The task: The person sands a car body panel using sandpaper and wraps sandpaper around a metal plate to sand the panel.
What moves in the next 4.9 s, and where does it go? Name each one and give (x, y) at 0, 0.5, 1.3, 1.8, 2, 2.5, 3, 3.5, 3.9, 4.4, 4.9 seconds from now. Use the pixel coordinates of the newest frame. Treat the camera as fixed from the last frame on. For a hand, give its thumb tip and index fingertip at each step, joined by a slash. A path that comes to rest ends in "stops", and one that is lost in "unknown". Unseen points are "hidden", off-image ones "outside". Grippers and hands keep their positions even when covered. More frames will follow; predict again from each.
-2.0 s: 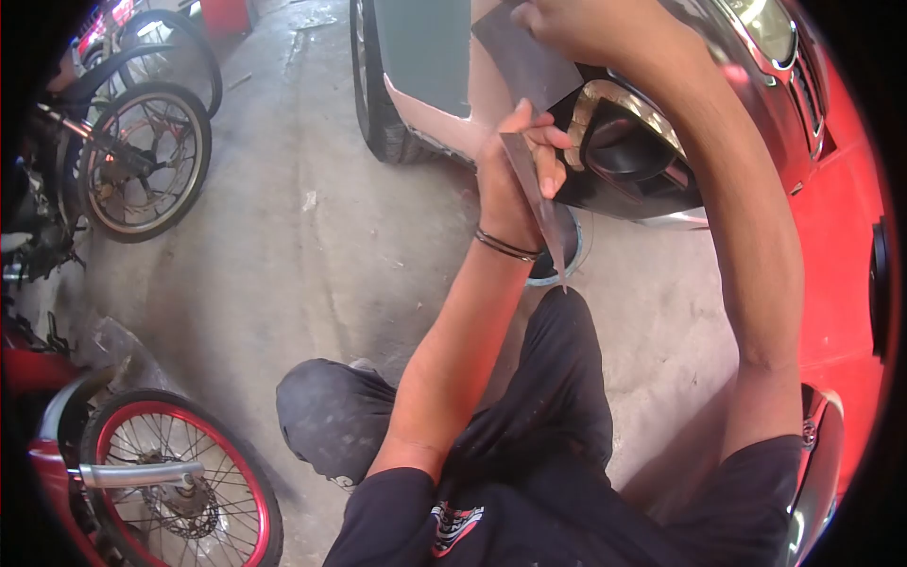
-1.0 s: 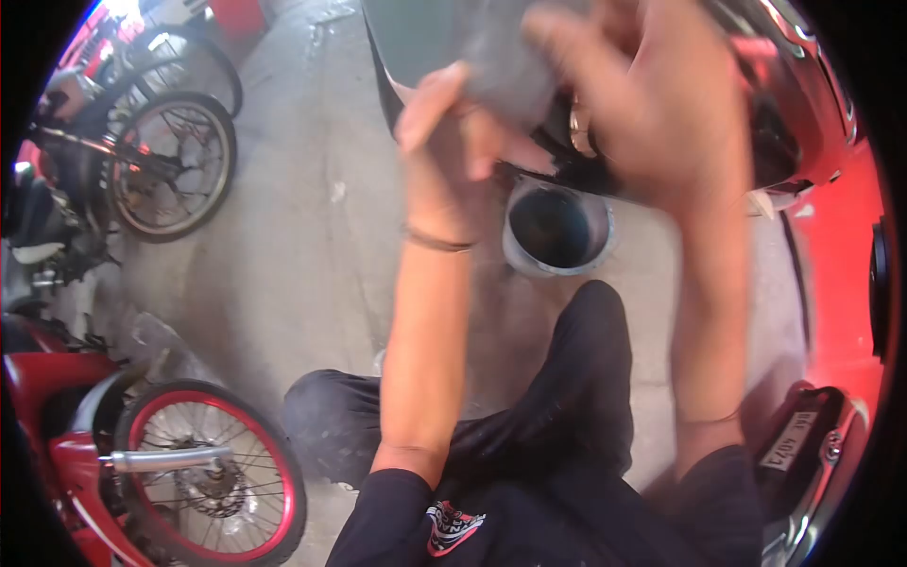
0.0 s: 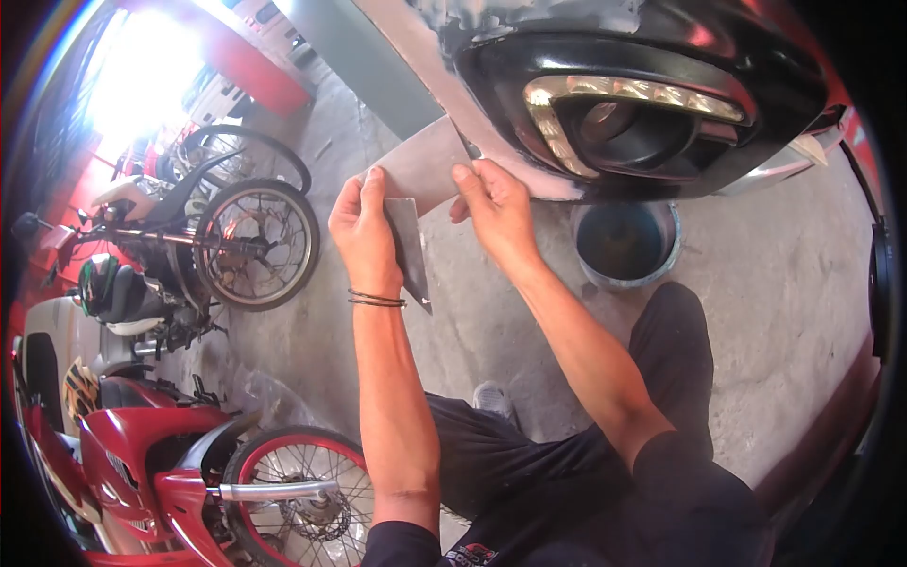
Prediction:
thin rectangular metal plate: (424, 167) (419, 165) (417, 164) (418, 160) (416, 156) (409, 152) (381, 147) (426, 46) (458, 92) (453, 98) (427, 82)
dark metal plate with putty speck: (408, 249) (400, 248) (401, 254) (396, 248) (398, 241) (390, 229) (384, 254) (515, 287) (541, 234) (504, 193) (518, 168)
left hand: (375, 171)/(388, 180) (366, 170)/(380, 179) (366, 180)/(383, 189) (364, 169)/(377, 182) (366, 163)/(380, 175) (363, 154)/(372, 163) (336, 178)/(362, 170) (501, 192)/(461, 146) (513, 150)/(442, 98) (445, 107)/(477, 113) (446, 98)/(472, 100)
right hand: (458, 168)/(460, 190) (451, 168)/(453, 188) (456, 158)/(450, 172) (455, 158)/(447, 171) (456, 153)/(448, 168) (449, 149)/(442, 167) (419, 143)/(414, 150) (422, 23)/outside (423, 40)/(439, 31) (420, 50)/(419, 24) (409, 51)/(384, 30)

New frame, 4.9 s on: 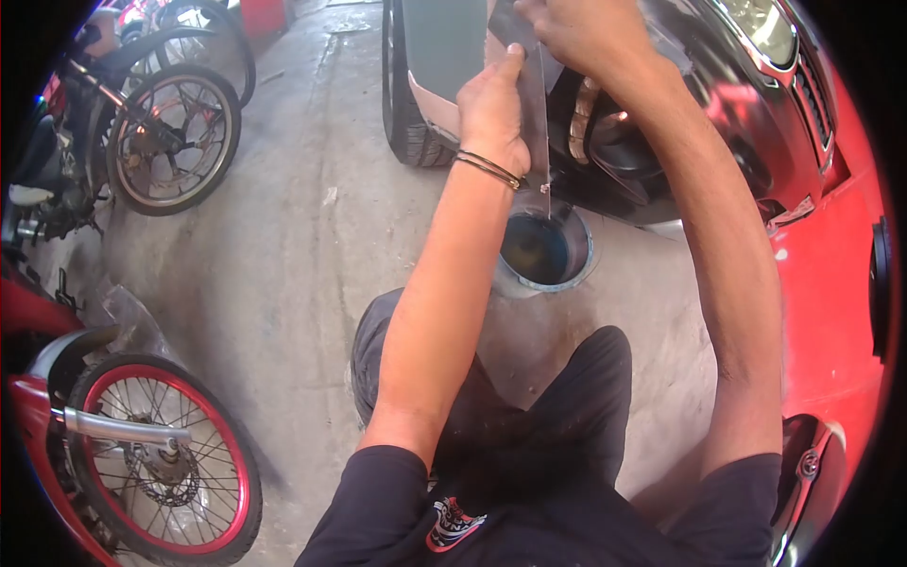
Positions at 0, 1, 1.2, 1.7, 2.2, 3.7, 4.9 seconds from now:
thin rectangular metal plate: (519, 28) (521, 27) (523, 31) (528, 43) (518, 22) (512, 26) (499, 48)
dark metal plate with putty speck: (536, 128) (553, 131) (556, 131) (527, 125) (534, 118) (532, 133) (519, 157)
left hand: (515, 49)/(530, 62) (514, 46)/(527, 61) (515, 44)/(532, 64) (503, 41)/(510, 59) (504, 36)/(510, 52) (501, 51)/(520, 74) (494, 76)/(509, 101)
right hand: (539, 2)/outside (543, 0)/outside (547, 1)/outside outside outside (521, 23)/outside (508, 40)/(512, 8)

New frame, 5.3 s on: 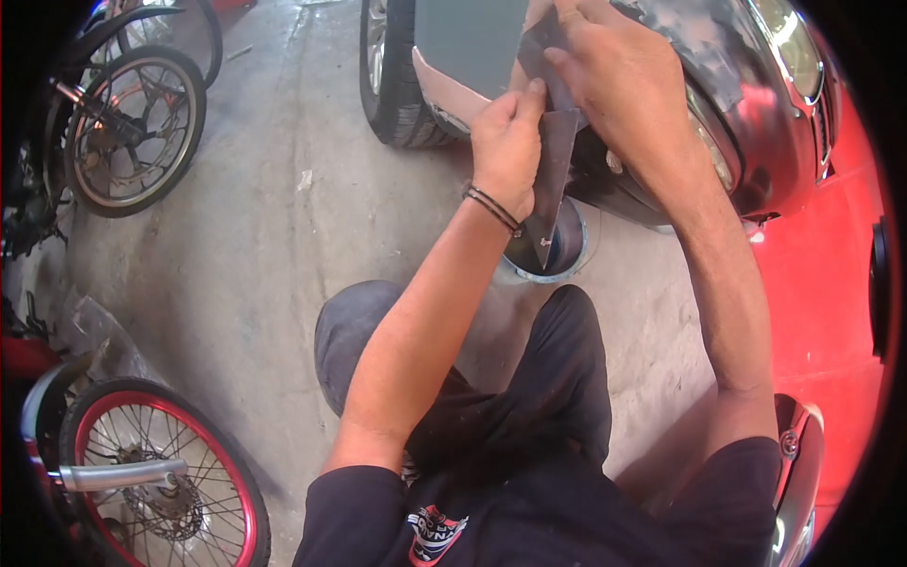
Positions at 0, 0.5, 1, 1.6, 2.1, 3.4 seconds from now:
thin rectangular metal plate: (544, 57) (537, 97) (550, 83) (545, 80) (544, 81) (549, 87)
dark metal plate with putty speck: (554, 179) (548, 206) (540, 207) (541, 203) (543, 196) (548, 194)
left hand: (532, 85)/(550, 114) (535, 127)/(555, 155) (536, 114)/(553, 147) (531, 108)/(553, 130) (530, 107)/(551, 123) (528, 107)/(543, 132)
right hand: (569, 54)/(576, 18) (562, 103)/(569, 47) (570, 95)/(583, 39) (566, 92)/(580, 49) (564, 93)/(577, 48) (561, 86)/(579, 72)

